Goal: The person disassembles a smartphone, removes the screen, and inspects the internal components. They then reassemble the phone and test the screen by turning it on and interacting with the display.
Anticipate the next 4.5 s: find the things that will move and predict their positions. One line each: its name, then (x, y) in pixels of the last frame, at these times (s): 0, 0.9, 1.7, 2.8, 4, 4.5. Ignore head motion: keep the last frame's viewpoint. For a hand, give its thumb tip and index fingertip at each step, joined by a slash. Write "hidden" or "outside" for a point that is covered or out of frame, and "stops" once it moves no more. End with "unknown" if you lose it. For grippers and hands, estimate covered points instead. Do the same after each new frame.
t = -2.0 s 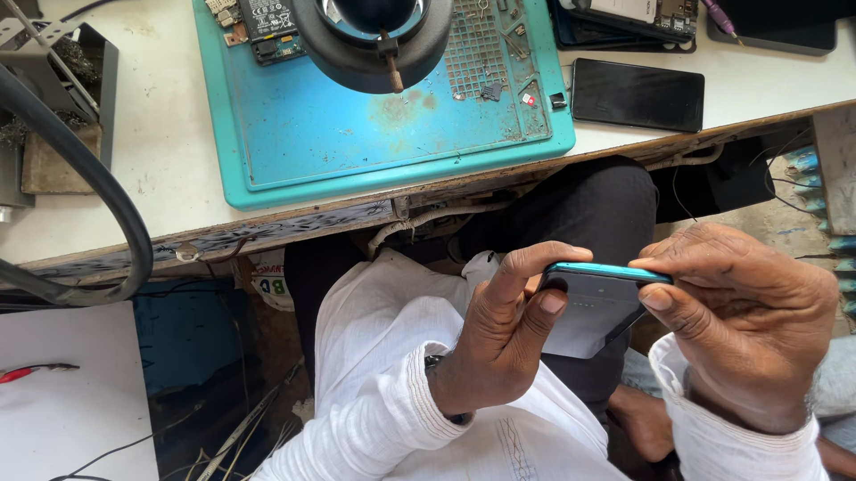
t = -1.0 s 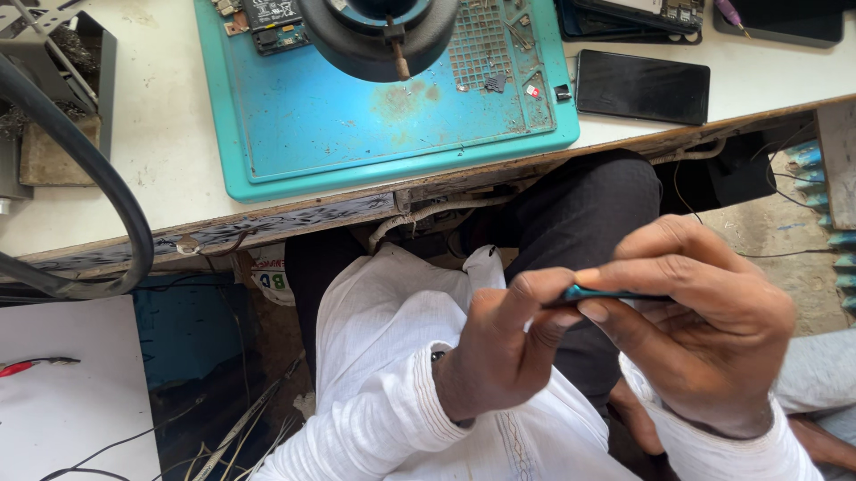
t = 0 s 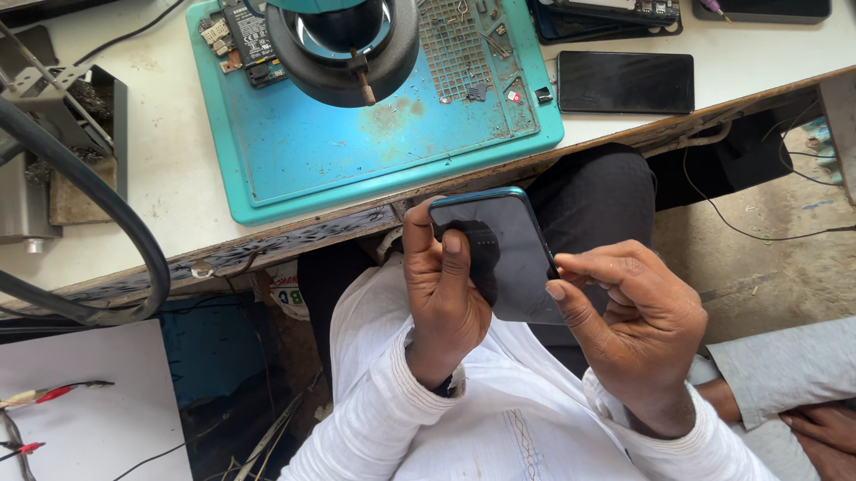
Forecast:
teal smartphone without back cover: (502, 257) (493, 246) (484, 246) (539, 281) (520, 289) (548, 293)
left hand: (455, 240)/(456, 204) (434, 211)/(443, 182) (446, 239)/(443, 207) (509, 295)/(506, 271) (485, 342)/(474, 271) (443, 356)/(469, 304)
right hand: (550, 285)/(564, 248) (546, 316)/(559, 294) (528, 269)/(546, 255) (551, 290)/(563, 249) (591, 269)/(597, 241) (650, 267)/(646, 249)

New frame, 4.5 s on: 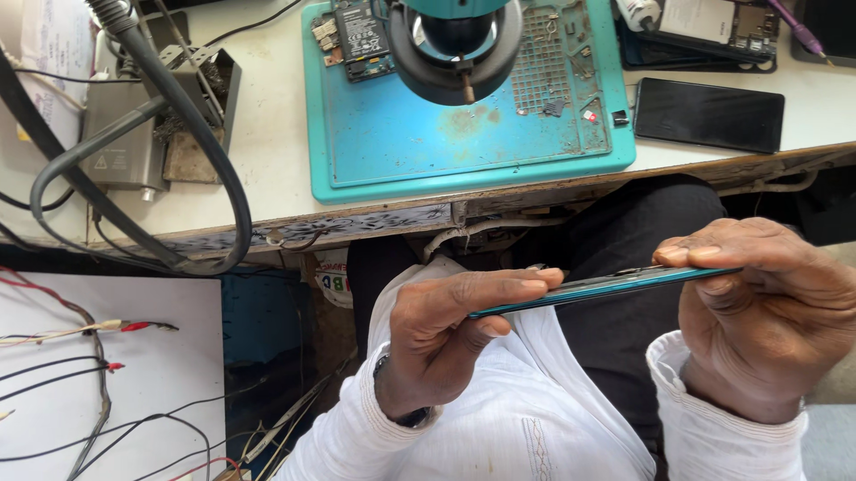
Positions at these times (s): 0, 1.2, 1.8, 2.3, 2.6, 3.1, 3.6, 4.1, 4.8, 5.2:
teal smartphone without back cover: (605, 287) (557, 282) (586, 313) (598, 284) (595, 291) (597, 296) (484, 234) (501, 269) (510, 272) (514, 280)
left hand: (502, 328)/(530, 286) (549, 313)/(542, 236) (556, 314)/(583, 279) (553, 314)/(564, 267) (554, 312)/(566, 272) (552, 305)/(561, 266) (480, 271)/(400, 192) (489, 312)/(484, 216) (485, 321)/(494, 228) (486, 325)/(500, 232)
right hand: (707, 277)/(705, 260) (602, 276)/(597, 252) (595, 310)/(600, 270) (634, 290)/(645, 247) (613, 292)/(620, 255) (602, 300)/(601, 264) (506, 295)/(491, 283) (539, 246)/(528, 197) (539, 234)/(530, 206) (537, 228)/(537, 208)

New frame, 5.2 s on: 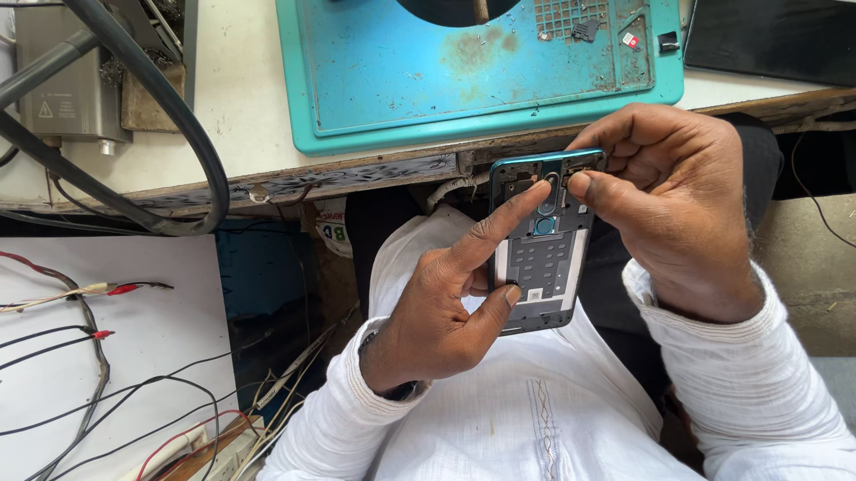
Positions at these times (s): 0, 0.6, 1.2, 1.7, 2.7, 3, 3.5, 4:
teal smartphone without back cover: (542, 244) (555, 253) (533, 232) (496, 224) (497, 237) (502, 226) stops
left hand: (504, 295)/(531, 186) (509, 306)/(521, 182) (504, 277)/(446, 138) (477, 229)/(479, 178) (487, 249)/(465, 181) (502, 256)/(458, 192) stops
right hand: (575, 182)/(576, 156) (574, 232)/(580, 168) (559, 202)/(566, 138) (533, 223)/(549, 180) (531, 232)/(540, 198) (513, 248)/(521, 217) (516, 256)/(522, 220) (525, 265)/(527, 226)

